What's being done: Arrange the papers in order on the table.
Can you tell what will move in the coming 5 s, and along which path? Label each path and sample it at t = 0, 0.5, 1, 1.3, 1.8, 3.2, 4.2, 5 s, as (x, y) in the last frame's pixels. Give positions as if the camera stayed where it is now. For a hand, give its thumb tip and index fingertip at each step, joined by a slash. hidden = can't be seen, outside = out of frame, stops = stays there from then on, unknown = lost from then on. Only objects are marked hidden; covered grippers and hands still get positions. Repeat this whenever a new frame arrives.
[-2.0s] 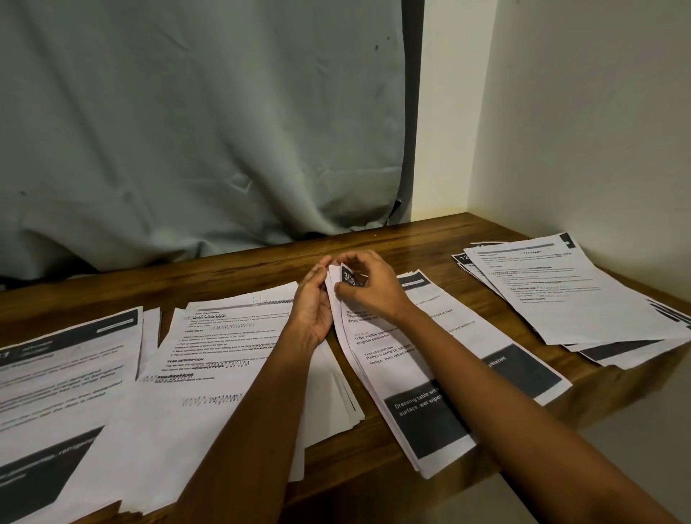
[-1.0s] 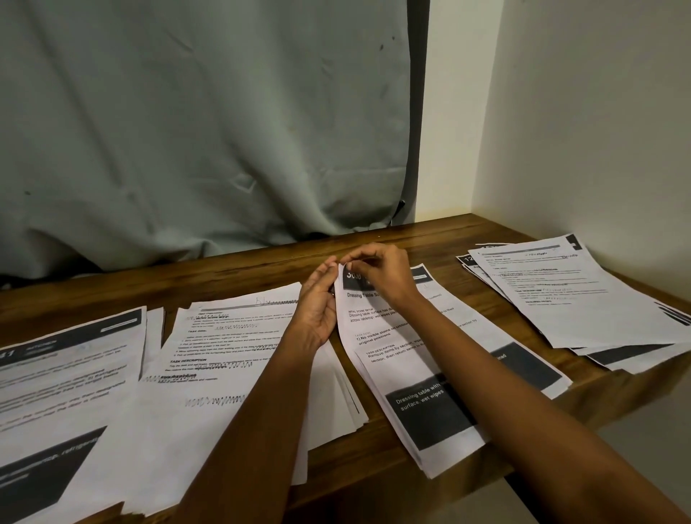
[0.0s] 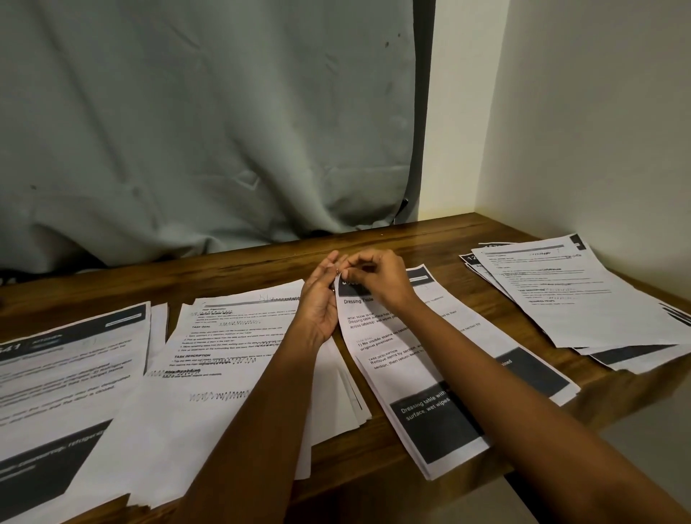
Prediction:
paper stack headed 3638: (443, 364) (443, 365) (444, 366) (442, 367) (422, 366) (430, 370) stops
left hand: (339, 265)/(341, 252) (334, 264)/(335, 252) (338, 266)/(333, 252) (344, 269)/(336, 255) (329, 276)/(333, 266) (388, 287)/(393, 285) (385, 286)/(382, 270) (381, 281)/(389, 285)
right hand: (342, 273)/(339, 266) (344, 266)/(341, 257) (344, 269)/(338, 257) (345, 271)/(350, 251) (420, 291)/(425, 295) (424, 287)/(426, 283) (435, 257)/(430, 282) (434, 284)/(430, 281)

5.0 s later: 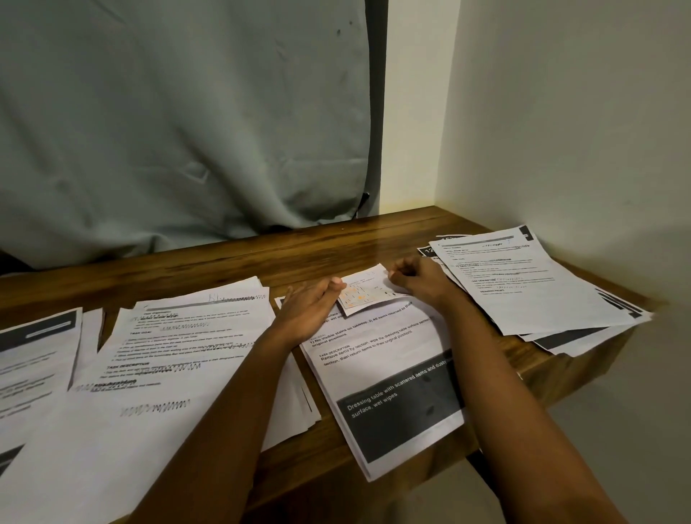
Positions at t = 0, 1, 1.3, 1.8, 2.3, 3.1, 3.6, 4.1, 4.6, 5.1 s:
paper stack headed 3638: (384, 362) (383, 363) (385, 364) (385, 363) (385, 363) (387, 355) (379, 357) (396, 355) (407, 363) (407, 363)
white sheet with scribbled-out text: (513, 281) (513, 281) (513, 281) (513, 281) (513, 281) (513, 281) (513, 281) (513, 280) (524, 282) (528, 282)
left hand: (335, 277)/(345, 280) (331, 270)/(348, 272) (331, 273)/(348, 282) (329, 273)/(337, 264) (329, 272)/(345, 283) (351, 300)/(332, 273) (352, 305)/(337, 281) (387, 291)/(369, 260) (503, 296)/(491, 283) (491, 292)/(486, 280)
right hand: (390, 278)/(387, 275) (382, 270)/(379, 287) (397, 284)/(407, 294) (389, 261)/(388, 283) (395, 246)/(387, 272) (386, 274)/(383, 277) (390, 280)/(394, 282) (552, 264)/(567, 272) (570, 280)/(584, 285) (562, 285)/(587, 285)

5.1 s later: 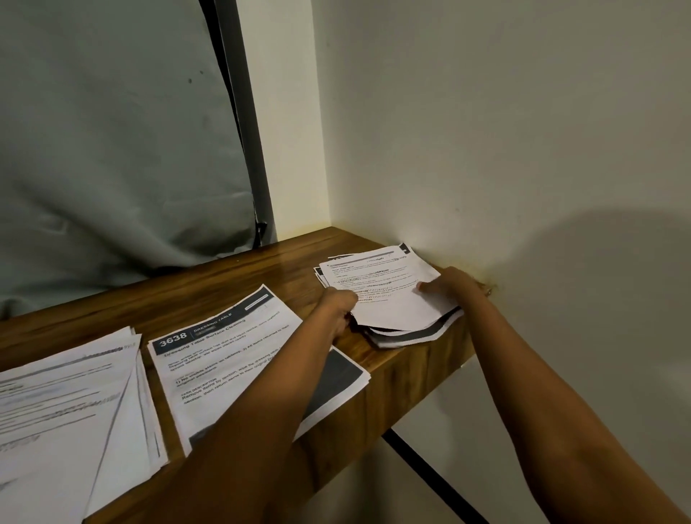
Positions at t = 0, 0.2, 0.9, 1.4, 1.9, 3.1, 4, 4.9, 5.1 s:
white sheet with scribbled-out text: (387, 286) (388, 273) (258, 195) (193, 226) (167, 266) (114, 392) (95, 440) (91, 479) (97, 456)
sheet headed 1573 Kitchen: hidden hidden (260, 68) (196, 93) hidden hidden hidden (104, 360) hidden
left hand: (357, 301)/(356, 290) (360, 297)/(359, 289) (208, 205)/(207, 200) (137, 229)/(146, 222) (97, 221)/(97, 209) outside/(12, 279) outside outside/(9, 357) (9, 383)/(18, 362)
right hand: (417, 284)/(440, 280) (419, 272)/(431, 270) (310, 238)/(307, 232) (272, 243)/(266, 226) (249, 245)/(256, 227) (185, 333)/(183, 334) (147, 343)/(151, 332) (105, 411)/(100, 398) (121, 387)/(126, 369)

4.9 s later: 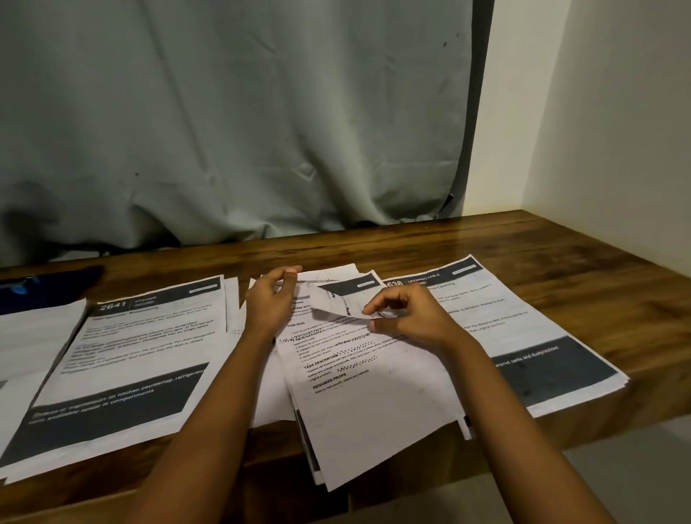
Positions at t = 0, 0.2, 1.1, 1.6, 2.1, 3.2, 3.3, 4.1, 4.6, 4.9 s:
white sheet with scribbled-out text: (362, 373) (359, 357) (360, 353) (315, 344) (281, 379) hidden hidden hidden hidden hidden
sheet headed 1573 Kitchen: (354, 286) hidden hidden (405, 348) (381, 329) (276, 385) (280, 388) (279, 393) (280, 395) (277, 401)
sheet headed 1226 Dining Area: hidden hidden hidden hidden hidden (402, 344) (402, 344) (380, 341) (384, 234) (321, 264)
left hand: (294, 267)/(298, 266) (297, 284)/(302, 271) (284, 277)/(286, 275) (236, 261)/(240, 260) (193, 304)/(190, 299) (151, 301)/(183, 310) (171, 310)/(177, 305) (178, 324)/(171, 307) (162, 320)/(171, 311) (163, 322)/(172, 310)
right hand: (367, 325)/(364, 314) (374, 311)/(374, 297) (400, 282)/(405, 308) (388, 304)/(394, 300) (398, 297)/(408, 296) (321, 303)/(317, 298) (318, 310)/(316, 300) (398, 310)/(409, 299) (439, 163)/(438, 170) (381, 198)/(382, 203)

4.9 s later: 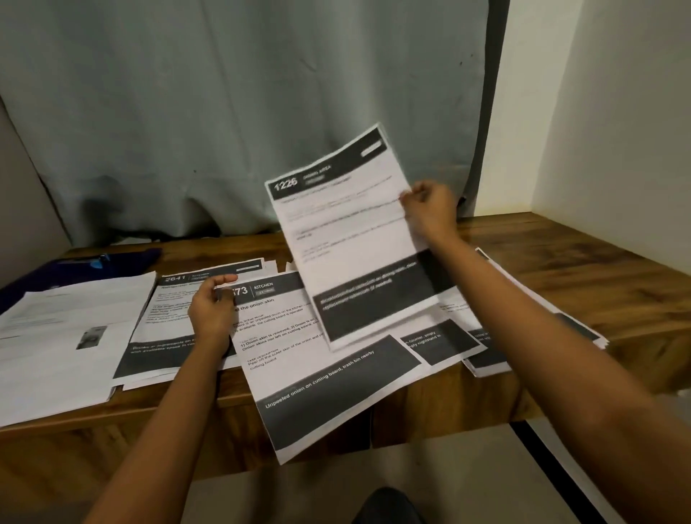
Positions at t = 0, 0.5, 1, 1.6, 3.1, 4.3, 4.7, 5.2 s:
sheet headed 1573 Kitchen: (313, 357) (328, 418) (335, 415) (332, 412) hidden hidden hidden hidden
sheet headed 1226 Dining Area: (356, 240) (306, 342) (310, 343) (303, 338) (290, 350) (313, 357) (318, 355) (306, 360)
sheet with dark Room header: (434, 333) (434, 333) (395, 309) (399, 298) (353, 316) hidden hidden hidden
sheet headed 2437 Kitchen: hidden hidden hidden hidden (371, 268) (387, 308) (399, 258) (370, 255)
left hand: (226, 287)/(233, 277) (222, 276)/(232, 283) (232, 292)/(222, 274) (225, 282)/(225, 281) (201, 294)/(194, 284) (242, 306)/(228, 298) (244, 306)/(229, 302) (219, 280)/(207, 282)
right hand: (404, 191)/(405, 195) (344, 291)/(340, 292) (396, 296)/(418, 279) (412, 273)/(421, 274) (350, 275)/(350, 289) (394, 300)/(410, 282) (429, 214)/(431, 219) (409, 209)/(410, 216)

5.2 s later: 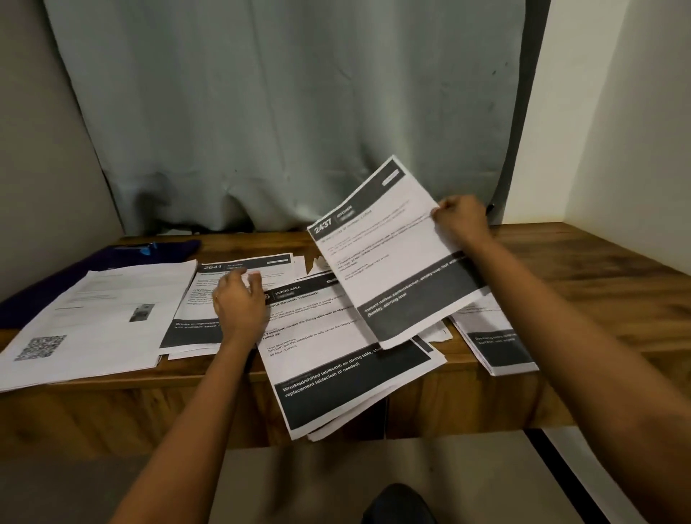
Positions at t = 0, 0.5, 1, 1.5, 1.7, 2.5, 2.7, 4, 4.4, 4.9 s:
sheet headed 1226 Dining Area: (329, 348) (292, 410) (302, 293) (323, 205) (342, 133) hidden hidden hidden hidden hidden
sheet headed 2437 Kitchen: (394, 254) (340, 346) (349, 363) (357, 312) (360, 253) (363, 210) (361, 221) (472, 214) (577, 224) (636, 272)
left hand: (254, 269)/(243, 271) (282, 315)/(250, 313) (300, 331)/(263, 316) (295, 273)/(289, 278) (304, 213)/(309, 208) (320, 187)/(317, 184) (318, 206)/(314, 199) (429, 211)/(427, 207) (530, 252)/(529, 247) (611, 307)/(597, 283)
right hand: (434, 212)/(435, 219) (370, 284)/(376, 289) (365, 314)/(370, 302) (393, 253)/(390, 244) (407, 199)/(406, 191) (421, 194)/(419, 190) (416, 211)/(415, 204) (535, 260)/(532, 260) (650, 278)/(650, 275) outside

